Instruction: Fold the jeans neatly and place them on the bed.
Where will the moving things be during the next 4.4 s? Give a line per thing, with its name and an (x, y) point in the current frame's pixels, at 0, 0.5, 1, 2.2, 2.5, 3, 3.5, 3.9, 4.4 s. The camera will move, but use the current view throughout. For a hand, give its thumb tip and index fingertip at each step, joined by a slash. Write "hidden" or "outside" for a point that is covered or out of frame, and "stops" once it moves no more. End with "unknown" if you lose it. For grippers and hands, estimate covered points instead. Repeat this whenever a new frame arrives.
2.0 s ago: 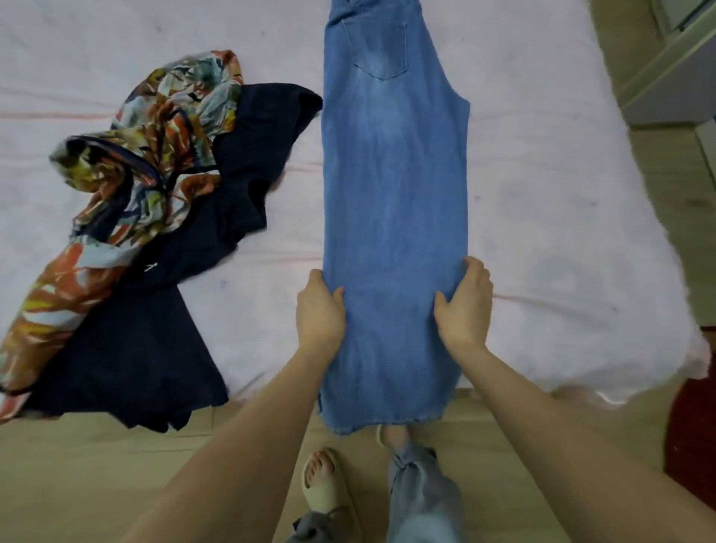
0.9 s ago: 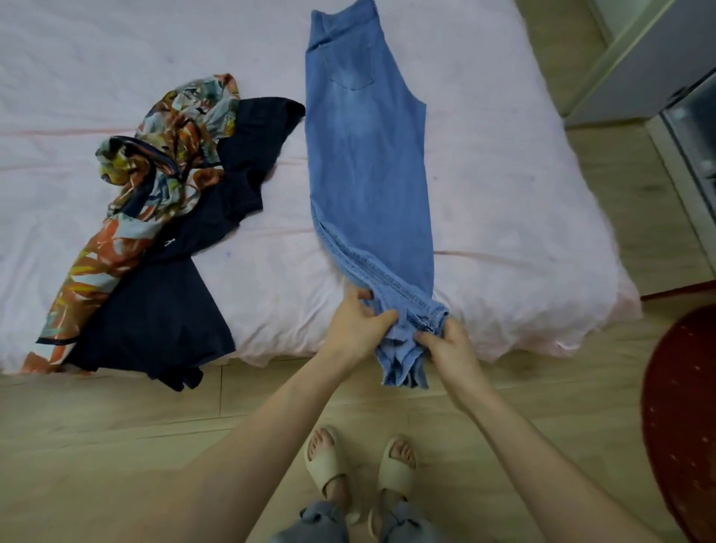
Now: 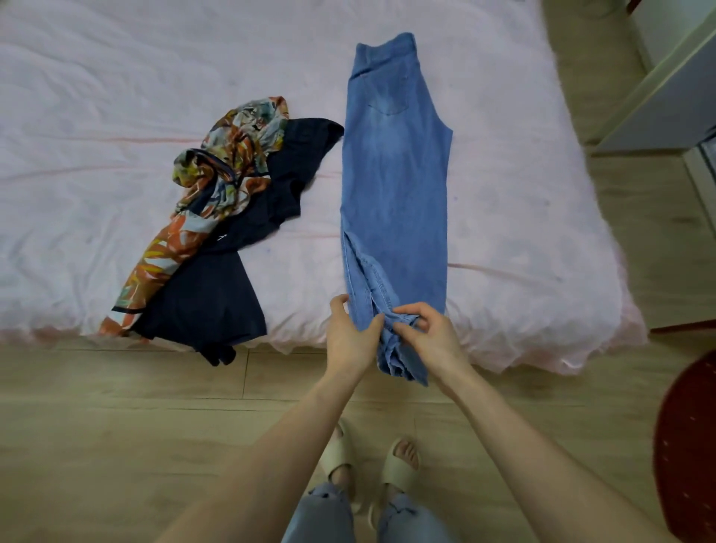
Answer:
blue jeans: (395, 210) (392, 206) (393, 205) (423, 145) (414, 127) (420, 152) (429, 204) (433, 207) (377, 147)
left hand: (380, 315)/(356, 299) (346, 336)/(337, 316) (362, 339)/(374, 337) (481, 170)/(481, 163) (473, 148)/(481, 135) (388, 182)/(379, 192) (344, 305)/(350, 296) (357, 293)/(357, 316) (283, 284)/(289, 273)
right hand: (395, 326)/(393, 315) (418, 330)/(418, 324) (383, 352)/(365, 326) (484, 277)/(517, 268) (497, 271)/(522, 262) (564, 316)/(559, 305) (558, 375)/(524, 334) (535, 294)/(519, 286) (444, 170)/(437, 154)

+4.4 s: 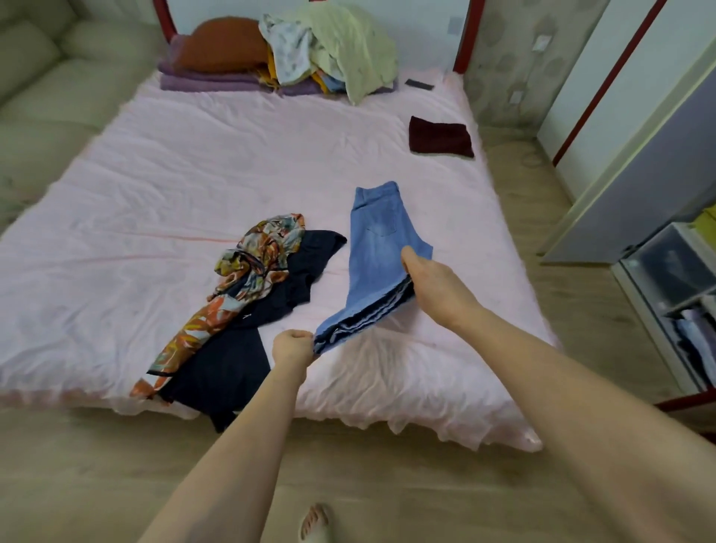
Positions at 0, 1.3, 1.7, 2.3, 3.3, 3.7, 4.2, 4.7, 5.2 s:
blue jeans: (378, 266) (376, 240) (382, 247) (388, 256) (377, 268) (373, 264) (358, 259) (385, 277) (393, 314)
left hand: (309, 348)/(316, 340) (382, 261)/(391, 259) (358, 263)/(376, 264) (388, 288)/(387, 286) (384, 313)/(390, 285) (370, 303)/(351, 291) (376, 352)/(337, 310) (329, 340)/(343, 338) (347, 444)/(358, 432)
right hand: (415, 283)/(411, 275) (404, 264)/(403, 250) (411, 274)/(401, 264) (403, 295)/(393, 275) (400, 297)/(386, 282) (386, 293)/(370, 287) (364, 297)/(360, 293) (432, 334)/(422, 330) (431, 419)/(418, 409)

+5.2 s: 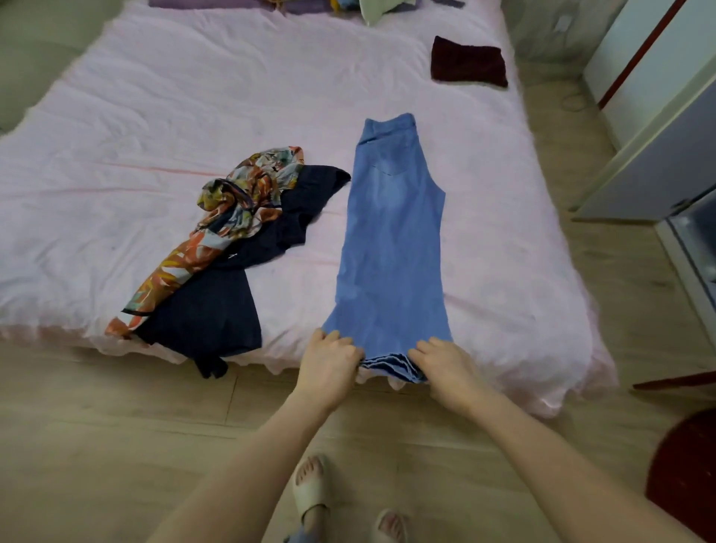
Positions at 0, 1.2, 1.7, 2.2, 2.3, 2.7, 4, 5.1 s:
blue jeans: (393, 252) (387, 265) (386, 274) (390, 268) (386, 266) (398, 276) (392, 223) (393, 224)
left hand: (330, 398)/(342, 385) (328, 384)/(329, 385) (341, 375)/(337, 376) (321, 380)/(332, 385) (321, 374)/(333, 380) (324, 387)/(321, 384) (358, 141)/(356, 150) (387, 172)/(377, 157)
right hand: (432, 376)/(417, 365) (405, 424)/(394, 414) (406, 416)/(391, 397) (416, 410)/(407, 409) (425, 402)/(409, 397) (454, 415)/(440, 424) (430, 148)/(422, 143) (407, 163)/(420, 153)

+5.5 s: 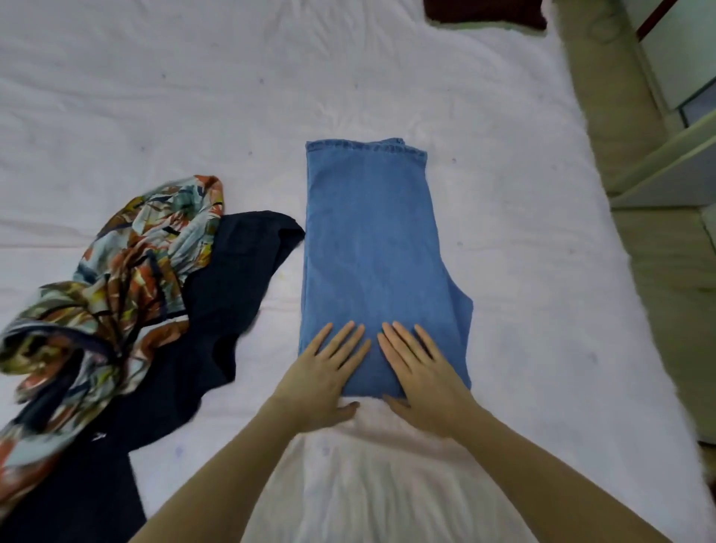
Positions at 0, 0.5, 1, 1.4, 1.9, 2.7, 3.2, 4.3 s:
blue jeans: (377, 269) (377, 269) (375, 420) (386, 356) (383, 376) (367, 420) (366, 423) (380, 335)
left hand: (353, 405)/(356, 344) (328, 381)/(341, 336) outside/(311, 542) (318, 304)/(318, 308) (321, 422)/(310, 404) outside/(338, 495) (335, 537)/(358, 495) (324, 263)/(317, 270)
right hand: (387, 395)/(388, 340) (433, 369)/(417, 327) outside (464, 312)/(460, 319) (450, 373)/(460, 362) outside/(430, 523) (412, 531)/(421, 522) (430, 274)/(429, 280)

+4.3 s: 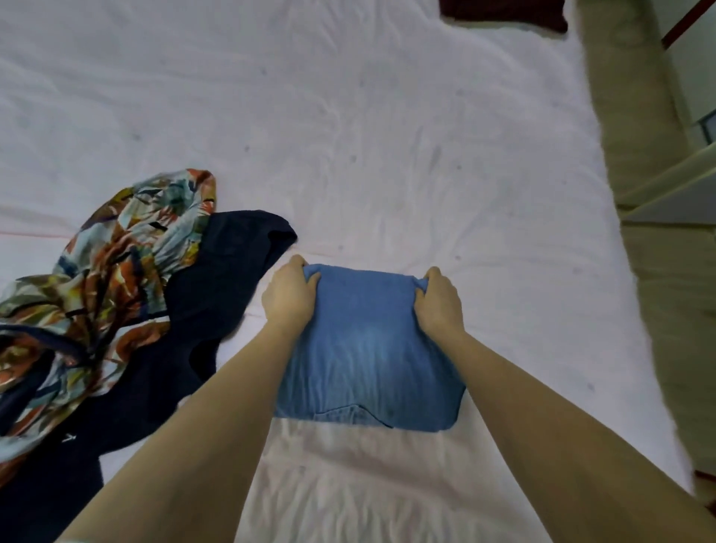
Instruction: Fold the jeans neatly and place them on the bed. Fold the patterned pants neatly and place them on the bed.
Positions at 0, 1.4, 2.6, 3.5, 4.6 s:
blue jeans: (367, 347) (365, 349) (541, 248) (547, 238) (547, 238)
colorful patterned pants: (101, 297) (101, 297) (101, 297) (139, 295) (86, 316)
left hand: (315, 268)/(307, 275) (310, 408)/(332, 361) (502, 309)/(525, 273) (39, 321)/(45, 317) unknown
right hand: (424, 286)/(422, 293) (407, 417)/(400, 386) (576, 316)/(557, 272) (124, 271)/(137, 277) unknown

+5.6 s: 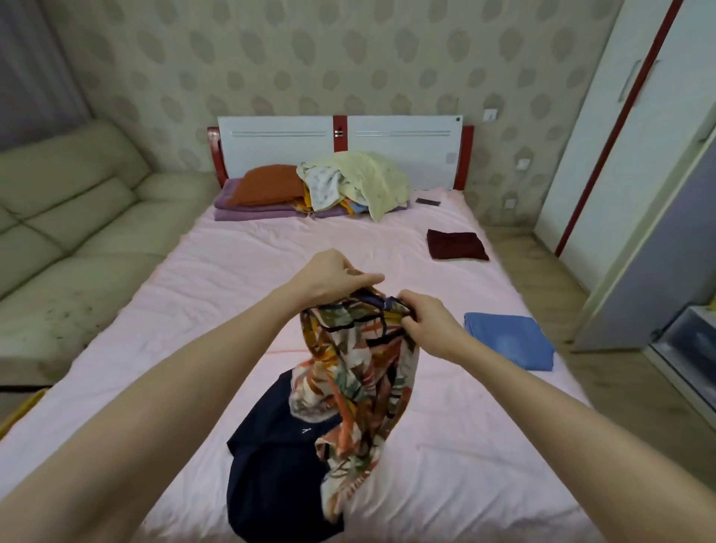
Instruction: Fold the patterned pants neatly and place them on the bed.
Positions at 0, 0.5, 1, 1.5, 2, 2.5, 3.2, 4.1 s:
colorful patterned pants: (356, 381) (415, 370) (369, 389) (357, 369) (404, 378) (435, 445) outside outside
left hand: (384, 273)/(345, 294) (371, 292)/(363, 311) (378, 234)/(376, 255) (324, 252)/(313, 269) (374, 339)/(376, 346) (491, 400)/(461, 407) outside outside
right hand: (409, 318)/(402, 318) (421, 301)/(437, 320) (418, 318)/(426, 297) (409, 327)/(403, 342) (406, 289)/(401, 298) (521, 402)/(528, 400) outside outside

